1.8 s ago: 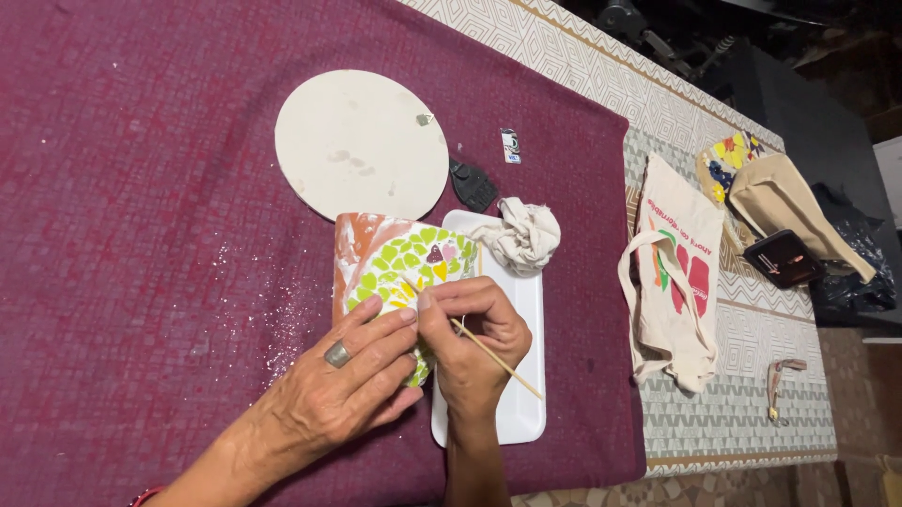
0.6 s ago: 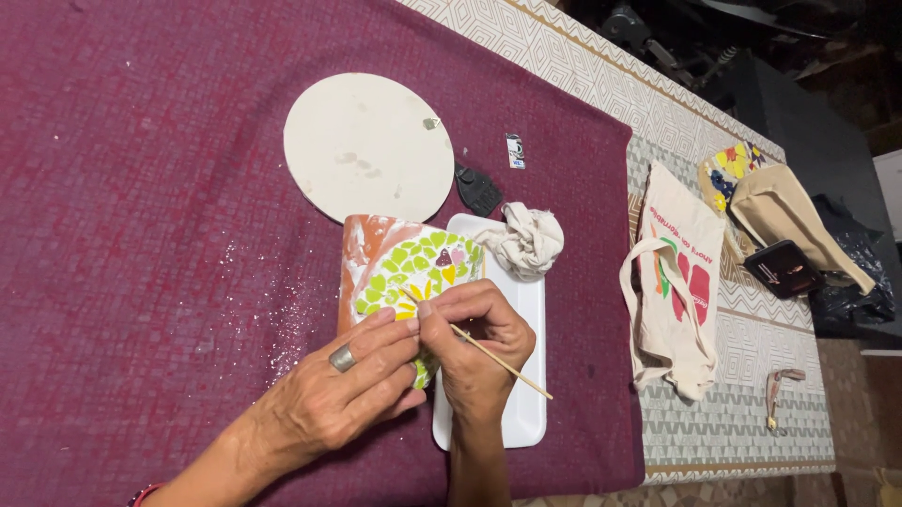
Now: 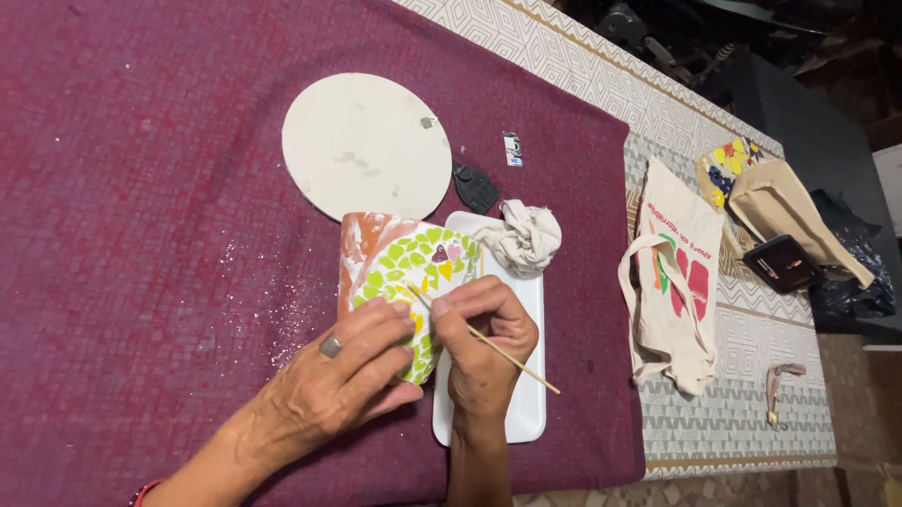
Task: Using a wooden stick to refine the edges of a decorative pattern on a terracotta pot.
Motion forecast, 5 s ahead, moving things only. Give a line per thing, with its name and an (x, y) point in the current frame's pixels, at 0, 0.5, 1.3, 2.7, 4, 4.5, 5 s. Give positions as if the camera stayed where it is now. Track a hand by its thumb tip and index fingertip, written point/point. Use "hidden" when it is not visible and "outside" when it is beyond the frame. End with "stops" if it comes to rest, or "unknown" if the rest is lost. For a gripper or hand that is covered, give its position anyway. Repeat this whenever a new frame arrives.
thin wooden stick: (483, 339) (488, 333) (497, 330) (501, 331) (499, 343) stops
left hand: (423, 391)/(406, 351) (417, 384)/(408, 342) (414, 425)/(418, 355) (415, 370)/(408, 332) (404, 374)/(335, 313) stops
right hand: (437, 304)/(457, 319) (468, 304)/(479, 321) (487, 298)/(486, 310) (461, 305)/(487, 300) (437, 330)/(458, 343) stops

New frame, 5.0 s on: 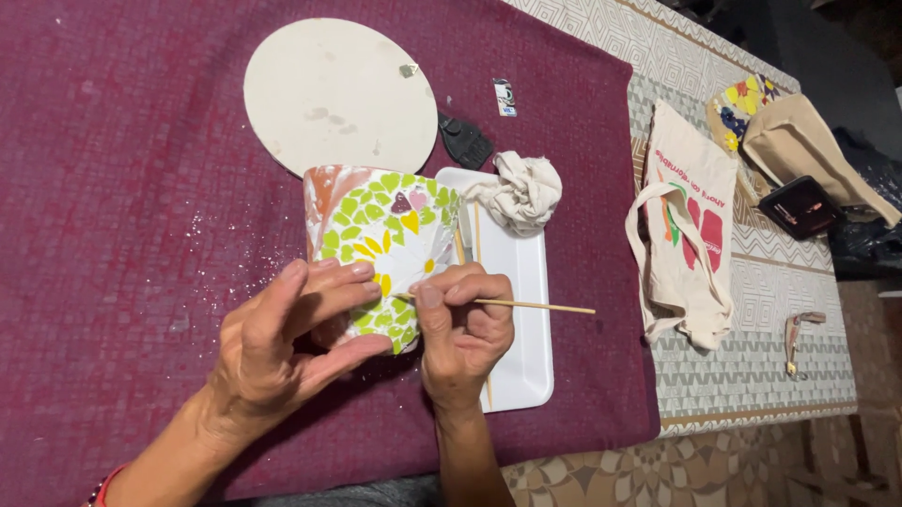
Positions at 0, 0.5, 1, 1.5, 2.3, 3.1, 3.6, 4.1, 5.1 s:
left hand: (388, 343)/(296, 276) (386, 344)/(296, 274) (386, 344)/(301, 279) (387, 340)/(304, 287) (382, 338)/(329, 309) (381, 339)/(327, 310) (380, 339)/(328, 311) (379, 339)/(327, 310) (378, 345)/(356, 334)
right hand: (428, 288)/(450, 301) (428, 291)/(448, 304) (429, 294)/(451, 307) (423, 298)/(446, 311) (425, 292)/(444, 294) (424, 291)/(438, 294) (415, 296)/(430, 296) (416, 297)/(427, 297) (455, 281)/(468, 279)

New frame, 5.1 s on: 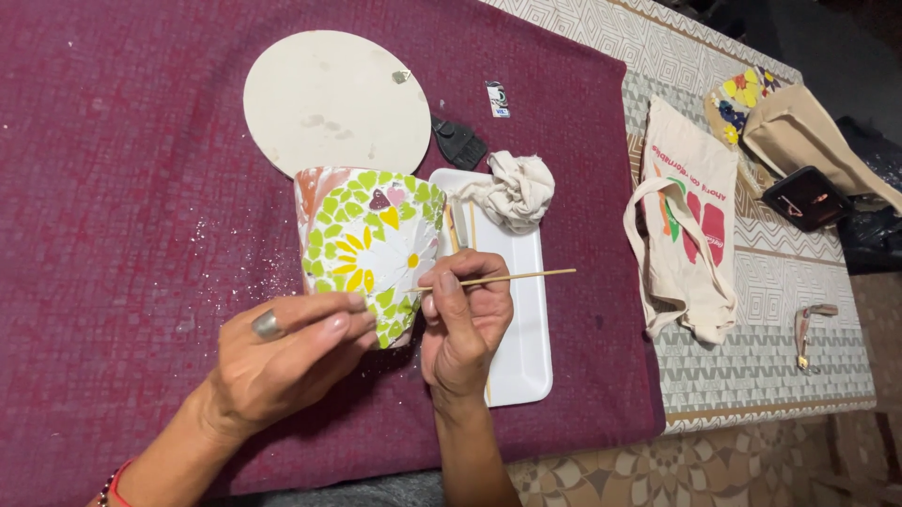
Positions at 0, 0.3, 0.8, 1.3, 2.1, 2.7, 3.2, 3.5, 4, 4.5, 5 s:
thin wooden stick: (492, 280) (486, 283) (489, 299) (481, 298) (482, 301) (475, 302) (474, 299) (472, 299) (475, 299) (481, 307) (471, 328)
left hand: (369, 337)/(344, 325) (375, 330)/(351, 310) (381, 349)/(333, 330) (385, 342)/(332, 309) (385, 341)/(332, 307) (385, 341)/(332, 307) (383, 341)/(330, 307) (385, 341)/(332, 307) (384, 341)/(332, 307) (389, 350)/(332, 305) (381, 348)/(322, 298)
right hand: (442, 274)/(456, 272) (436, 278)/(451, 274) (428, 295)/(442, 291) (417, 294)/(431, 302) (417, 300)/(432, 308) (414, 298)/(426, 307) (419, 295)/(434, 302) (411, 300)/(425, 306) (415, 297)/(429, 306) (416, 313)/(433, 322) (404, 323)/(415, 335)

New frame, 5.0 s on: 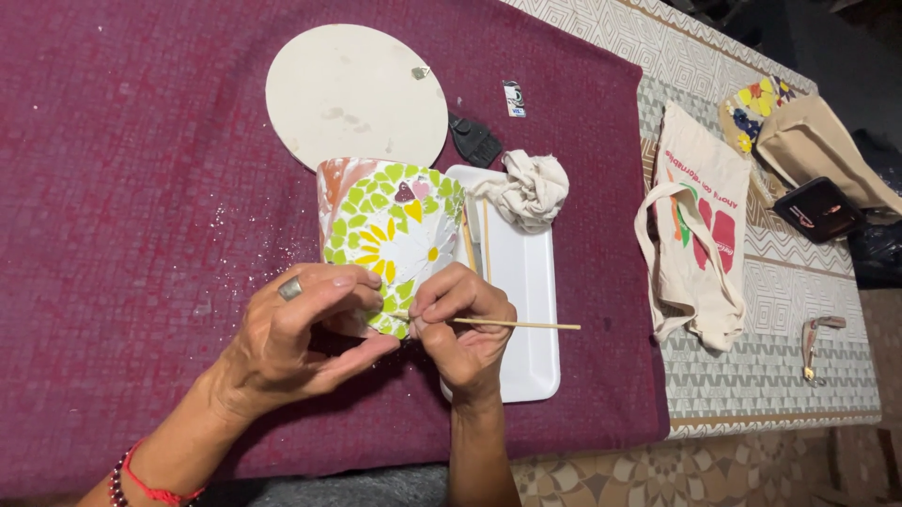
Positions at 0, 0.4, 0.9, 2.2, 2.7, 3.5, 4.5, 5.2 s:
mosaic-decorated terracotta pot: (388, 245) (386, 247) (387, 244) (366, 244) (365, 244) (363, 244) (362, 244) (325, 245)
thin wooden stick: (486, 321) (486, 328) (484, 328) (462, 354) (463, 351) (463, 335) (462, 344) (456, 303)
left hand: (396, 339)/(344, 285) (398, 339)/(345, 290) (396, 339)/(344, 287) (352, 290)/(326, 279) (352, 291)/(327, 283) (347, 314)/(362, 296) (338, 314)/(360, 292) (342, 302)/(312, 247)
right hand: (420, 314)/(431, 326) (424, 317)/(434, 328) (421, 319)/(427, 330) (404, 324)/(438, 343) (409, 321)/(435, 342) (418, 298)/(441, 318) (417, 310)/(439, 331) (423, 267)/(439, 285)

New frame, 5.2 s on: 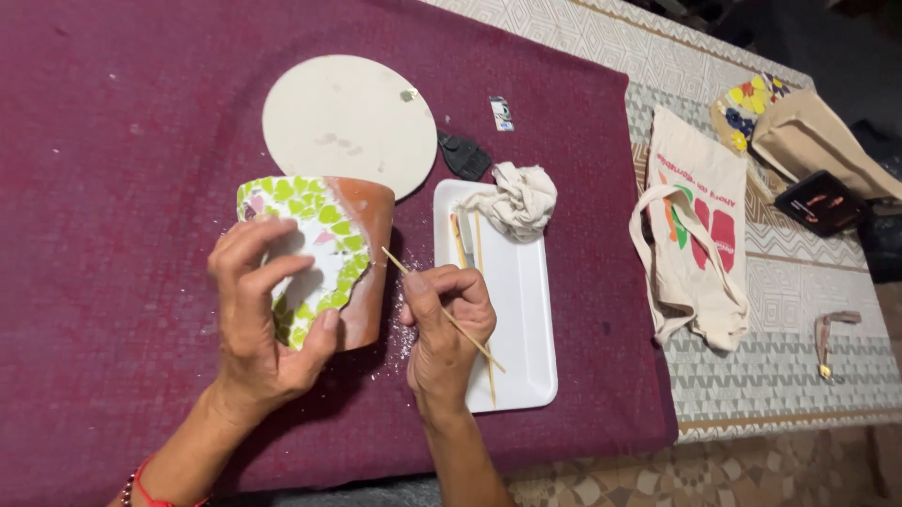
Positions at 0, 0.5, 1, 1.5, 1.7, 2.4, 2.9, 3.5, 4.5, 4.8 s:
thin wooden stick: (444, 310) (426, 316) (423, 319) (415, 306) (419, 313) (434, 299) (431, 294) (431, 312) (418, 310) (413, 315)
left hand: (333, 311)/(304, 261) (330, 298)/(292, 216) (318, 300)/(297, 216) (316, 300)/(317, 229) stops
right hand: (412, 277)/(428, 294) (391, 288)/(410, 300) (379, 295)/(396, 304) (381, 283)/(396, 295) (382, 288)/(399, 300) (387, 277)/(407, 287) (383, 275)/(403, 283) (389, 288)/(403, 300) (379, 291)/(396, 303) (376, 298)/(393, 309)

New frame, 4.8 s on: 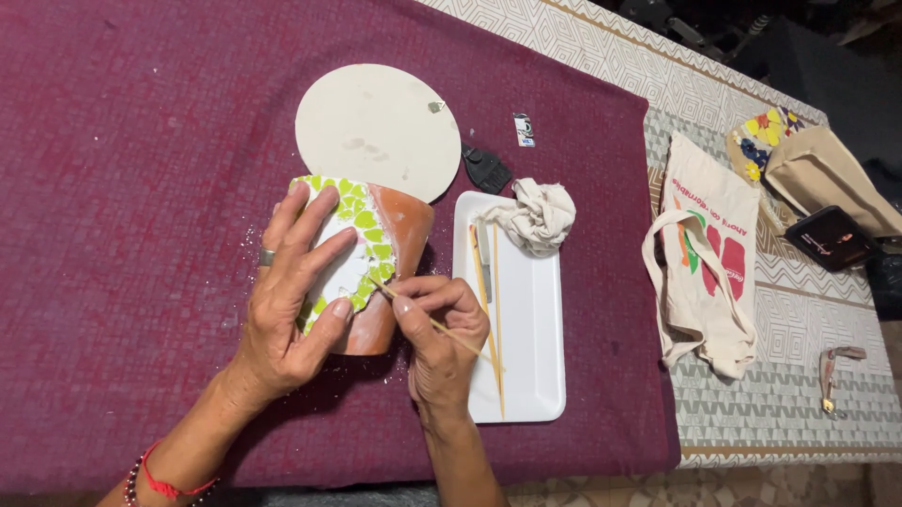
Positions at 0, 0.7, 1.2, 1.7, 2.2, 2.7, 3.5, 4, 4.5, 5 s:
thin wooden stick: (435, 323) (440, 337) (429, 346) (425, 355) (428, 354) (411, 369) (451, 338) (463, 301) (452, 305) (437, 304)
left hand: (344, 298)/(351, 235) (335, 292)/(349, 235) (327, 287)/(349, 235) (333, 289)/(344, 232) (338, 284)/(344, 236) (339, 285)/(350, 241) (334, 285)/(348, 237) (352, 292)/(344, 236) (345, 290)/(351, 243) (349, 295)/(351, 255)
right hand: (400, 303)/(416, 315) (398, 315)/(414, 330) (386, 331)/(409, 342) (380, 345)/(402, 353) (378, 340)/(397, 350) (362, 353)/(385, 366) (405, 324)/(425, 334) (425, 293)/(447, 299) (414, 298)/(437, 303) (393, 289)/(414, 295)

